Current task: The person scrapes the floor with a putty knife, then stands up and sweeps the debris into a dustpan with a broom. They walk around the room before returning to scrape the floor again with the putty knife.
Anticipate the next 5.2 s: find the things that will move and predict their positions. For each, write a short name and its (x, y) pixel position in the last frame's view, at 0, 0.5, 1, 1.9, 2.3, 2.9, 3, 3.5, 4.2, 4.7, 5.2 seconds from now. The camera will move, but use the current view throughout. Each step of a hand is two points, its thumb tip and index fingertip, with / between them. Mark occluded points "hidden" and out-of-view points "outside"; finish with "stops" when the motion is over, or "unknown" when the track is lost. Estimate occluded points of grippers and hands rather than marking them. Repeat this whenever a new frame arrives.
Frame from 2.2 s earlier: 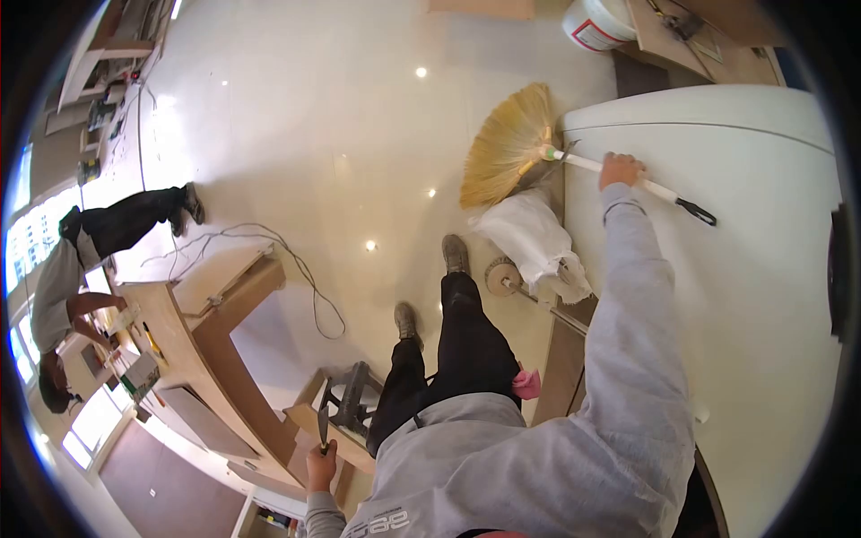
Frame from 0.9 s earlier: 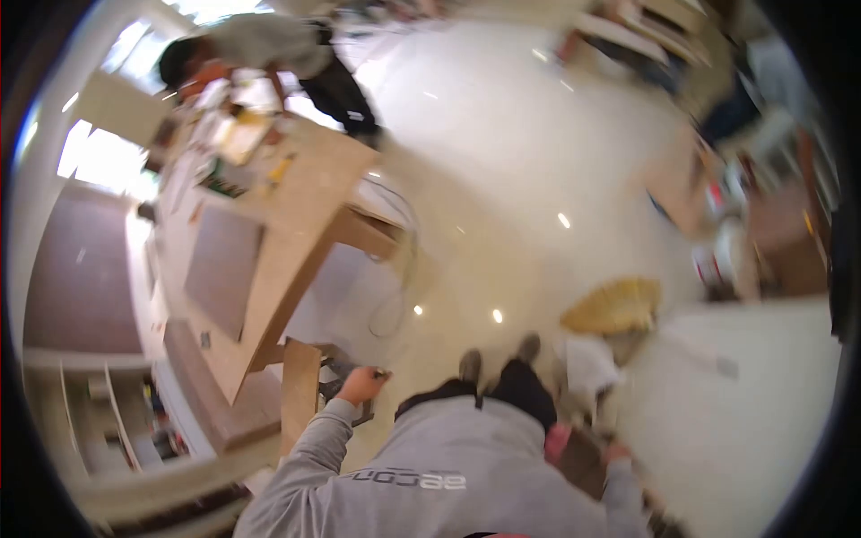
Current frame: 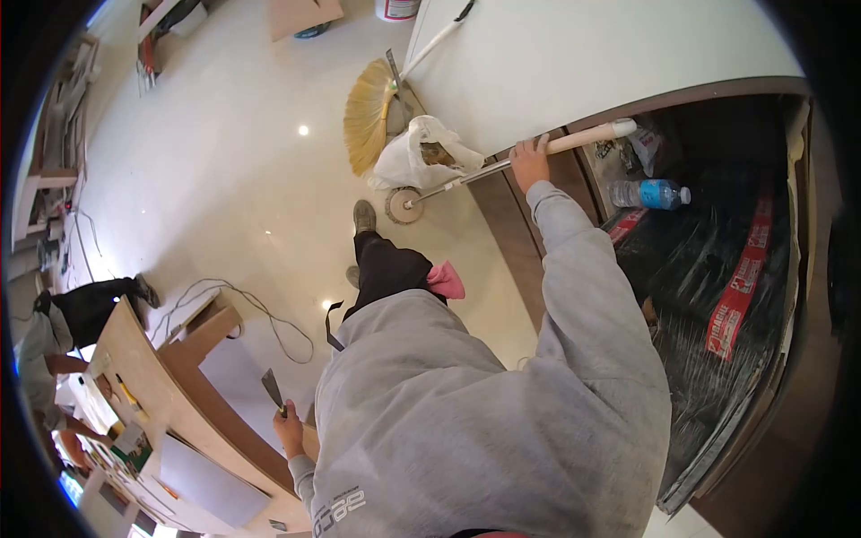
straw broom with white handle: (396, 83) (396, 83) (390, 84) (392, 93) (365, 79) (357, 61) (351, 62) (307, 75) (246, 164) (252, 275) (306, 372)
long-handled metal dustpan: (397, 116) (397, 116) (397, 116) (397, 116) (357, 109) (368, 123) (362, 121) (316, 104) (274, 185) (303, 298) (344, 362)
putty knife: (274, 393) (282, 395) (271, 346) (293, 303) (329, 337) (384, 319) (393, 315) (439, 299) (453, 277) (484, 294) (487, 322)
spin mop with round head: (504, 164) (486, 154) stops
left hand: (289, 401)/(294, 415) (297, 402)/(303, 417) (278, 353)/(284, 371) (301, 304)/(311, 328) (341, 335)/(360, 351) (449, 361)/(460, 368) (448, 355)/(458, 363) (455, 294)/(466, 305) (455, 274)/(473, 270) (490, 285)/(486, 282) (470, 315)/(472, 308)
right hand: (520, 157)/(521, 150) (453, 187)/(449, 179) (386, 64)/(394, 51) (375, 72)/(387, 74) (360, 64)/(371, 63) (351, 53)/(359, 49) (347, 51)/(355, 48) (299, 53)/(310, 47) (222, 159)/(228, 148) (241, 296)/(244, 284) (307, 408)/(300, 397)

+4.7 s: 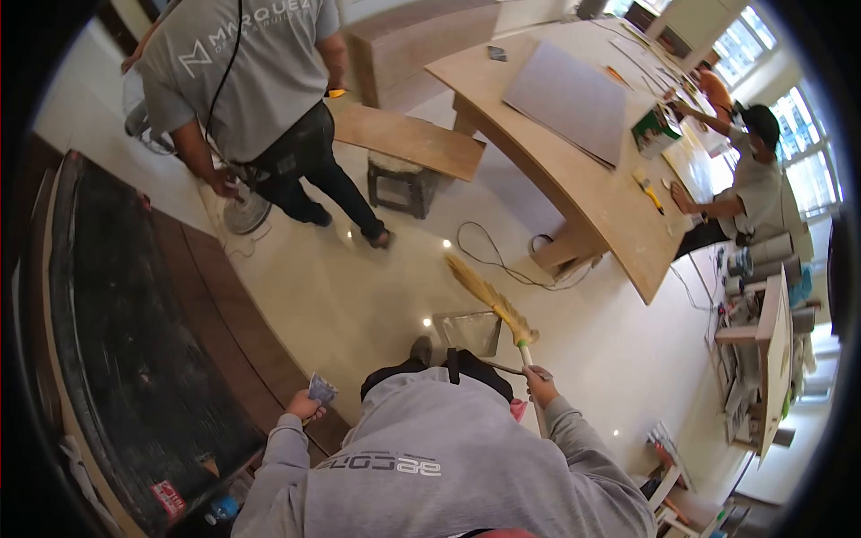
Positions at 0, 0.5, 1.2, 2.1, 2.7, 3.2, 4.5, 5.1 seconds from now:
straw broom with white handle: (521, 340) (458, 240) (307, 146) (349, 35) (373, 12) (381, 11) (448, 22) (488, 18)
long-handled metal dustpan: (472, 334) (431, 284) (316, 246) (265, 138) (359, 57) (398, 47) (441, 68) (452, 57)
putty knife: (320, 390) (312, 374) (309, 187) (267, 58) outside outside outside outside
left hand: (319, 401)/(322, 400) (328, 378)/(328, 385) (322, 194)/(313, 184) (274, 66)/(272, 66) outside outside outside outside
right hand: (524, 368)/(523, 371) (463, 268)/(470, 275) (307, 165)/(317, 176) (360, 39)/(358, 45) (360, 14)/(379, 25) (363, 16)/(382, 24) (439, 22)/(445, 27) (482, 20)/(484, 22)

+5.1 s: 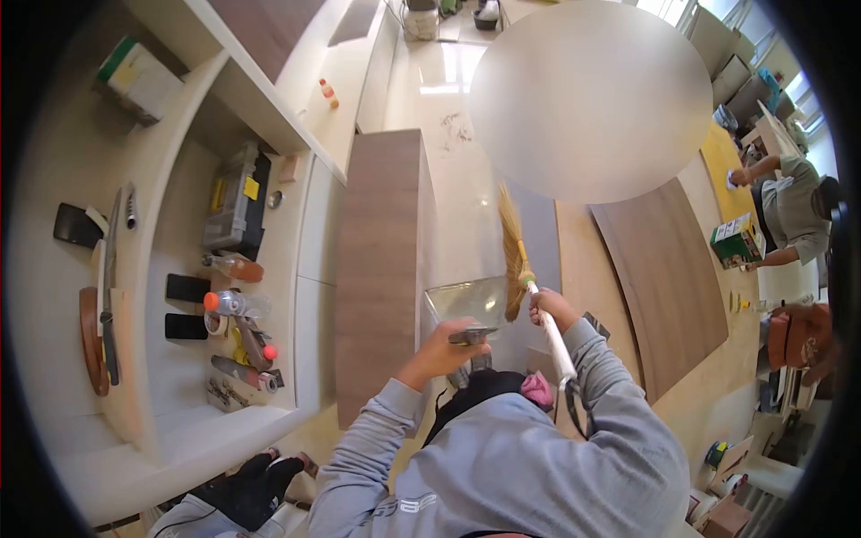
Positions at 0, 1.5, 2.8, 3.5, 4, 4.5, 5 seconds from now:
straw broom with white handle: (527, 280) (490, 56) outside (477, 10) outside (467, 26) (466, 5)
long-handled metal dustpan: (465, 307) (415, 37) outside outside outside outside outside
putty knife: (470, 336) (410, 44) outside outside outside outside outside
left hand: (487, 349)/(482, 343) (424, 46)/(421, 46) outside outside outside outside outside
right hand: (532, 304)/(532, 296) (505, 61)/(506, 62) outside (476, 13)/(474, 15) outside (451, 25)/(449, 24) (440, 2)/(442, 5)

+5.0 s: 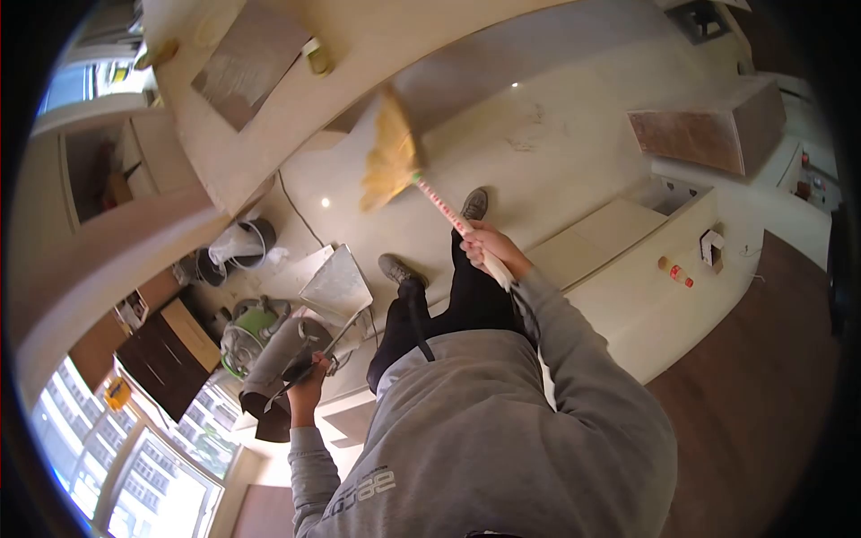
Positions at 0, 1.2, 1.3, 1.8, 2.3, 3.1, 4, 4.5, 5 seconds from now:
straw broom with white handle: (418, 179) (609, 210) (586, 251) (612, 174) (675, 119) (587, 217) (533, 296) (451, 293) (591, 242)
long-handled metal dustpan: (338, 284) (449, 123) (459, 114) (514, 78) (557, 53) (587, 90) (573, 132) (551, 139) (577, 113)
putty knife: (301, 367) (375, 169) (384, 151) (453, 91) (504, 57) (549, 57) (535, 76) (526, 75) (532, 68)
left hand: (325, 364)/(319, 364) (399, 180)/(397, 171) (406, 164)/(404, 155) (471, 107)/(470, 102) (515, 73)/(517, 67) (550, 76)/(554, 73) (523, 93)/(531, 90) (508, 92)/(517, 90) (525, 86)/(532, 82)
right hand: (466, 239)/(466, 229) (621, 321)/(616, 320) (593, 347)/(590, 348) (616, 178)/(612, 182) (673, 175)/(674, 183) (574, 200)/(581, 200) (472, 346)/(474, 333) (452, 258)/(445, 260) (551, 268)/(544, 267)

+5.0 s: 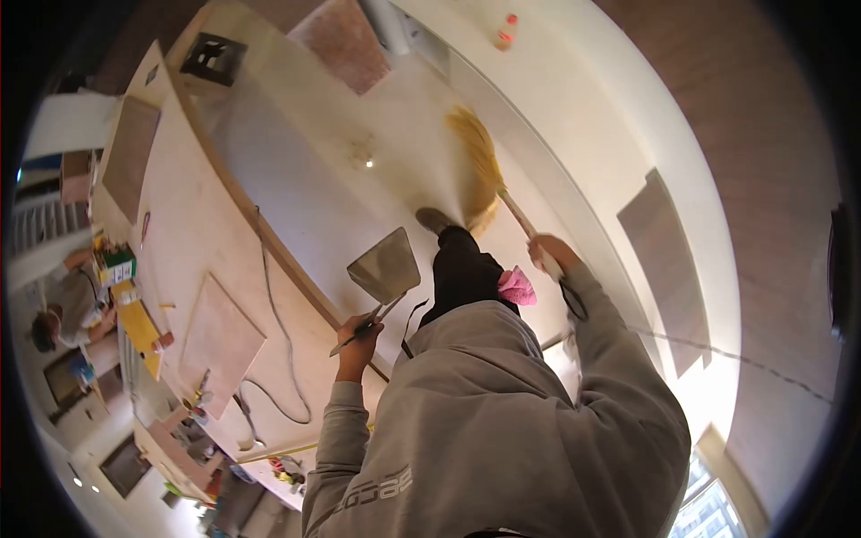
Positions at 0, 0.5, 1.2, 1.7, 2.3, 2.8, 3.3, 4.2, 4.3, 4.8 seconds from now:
straw broom with white handle: (502, 192) (461, 153) (350, 95) (384, 72) (329, 119) (377, 71) (293, 141) (359, 98) (343, 118) (265, 170)
long-handled metal dustpan: (385, 266) (357, 249) (308, 195) (320, 200) (393, 258) (387, 258) (350, 247) (373, 259) (374, 261) (391, 292)
putty knife: (365, 324) (366, 298) (316, 257) (342, 253) (436, 288) (433, 286) (398, 277) (413, 291) (417, 295) (452, 301)
left hand: (381, 326)/(376, 320) (373, 303)/(368, 297) (325, 246)/(321, 245) (350, 241)/(344, 240) (438, 274)/(429, 275) (437, 272)/(430, 275) (398, 260)/(393, 264) (416, 275)/(408, 277) (420, 280)/(412, 282) (446, 288)/(440, 292)
right hand: (533, 239)/(532, 244) (460, 156)/(463, 158) (379, 94)/(383, 97) (392, 101)/(392, 101) (331, 117)/(335, 114) (414, 64)/(417, 60) (294, 136)/(295, 137) (364, 102)/(369, 100) (341, 121)/(344, 120) (314, 131)/(312, 129)

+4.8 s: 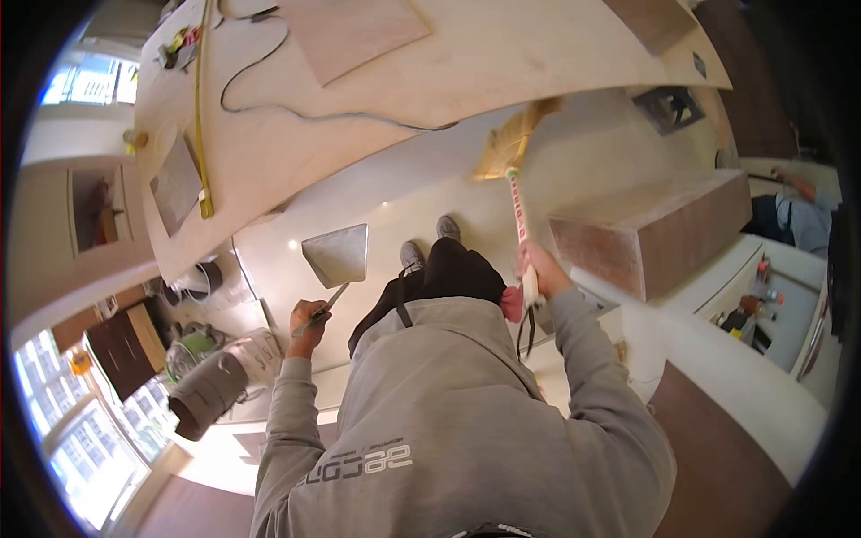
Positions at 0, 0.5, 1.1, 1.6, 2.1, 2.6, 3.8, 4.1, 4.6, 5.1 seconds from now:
straw broom with white handle: (511, 172) (366, 211) (496, 150) (323, 235) (306, 205) (450, 122) (506, 179) (568, 132) (560, 136) (569, 147)
long-handled metal dustpan: (336, 256) (341, 292) (367, 302) (361, 324) (354, 329) (358, 319) (376, 279) (396, 270) (434, 247) (443, 223)
putty knife: (318, 319) (344, 362) (391, 366) (397, 361) (394, 368) (395, 363) (404, 351) (422, 342) (429, 312) (436, 311)
left hand: (330, 315)/(327, 309) (357, 351)/(351, 346) (398, 354)/(391, 351) (399, 360)/(395, 356) (393, 368)/(390, 361) (396, 356)/(392, 353) (410, 340)/(404, 337) (429, 332)/(422, 329) (445, 313)/(439, 307) (450, 306)/(444, 297)
right hand: (520, 246)/(523, 247) (419, 212)/(422, 216) (522, 183)/(525, 183) (394, 223)/(387, 219) (350, 174)/(358, 165) (509, 118)/(519, 116) (582, 180)/(567, 177) (621, 147)/(620, 146) (637, 180)/(629, 168) (621, 167)/(616, 166)

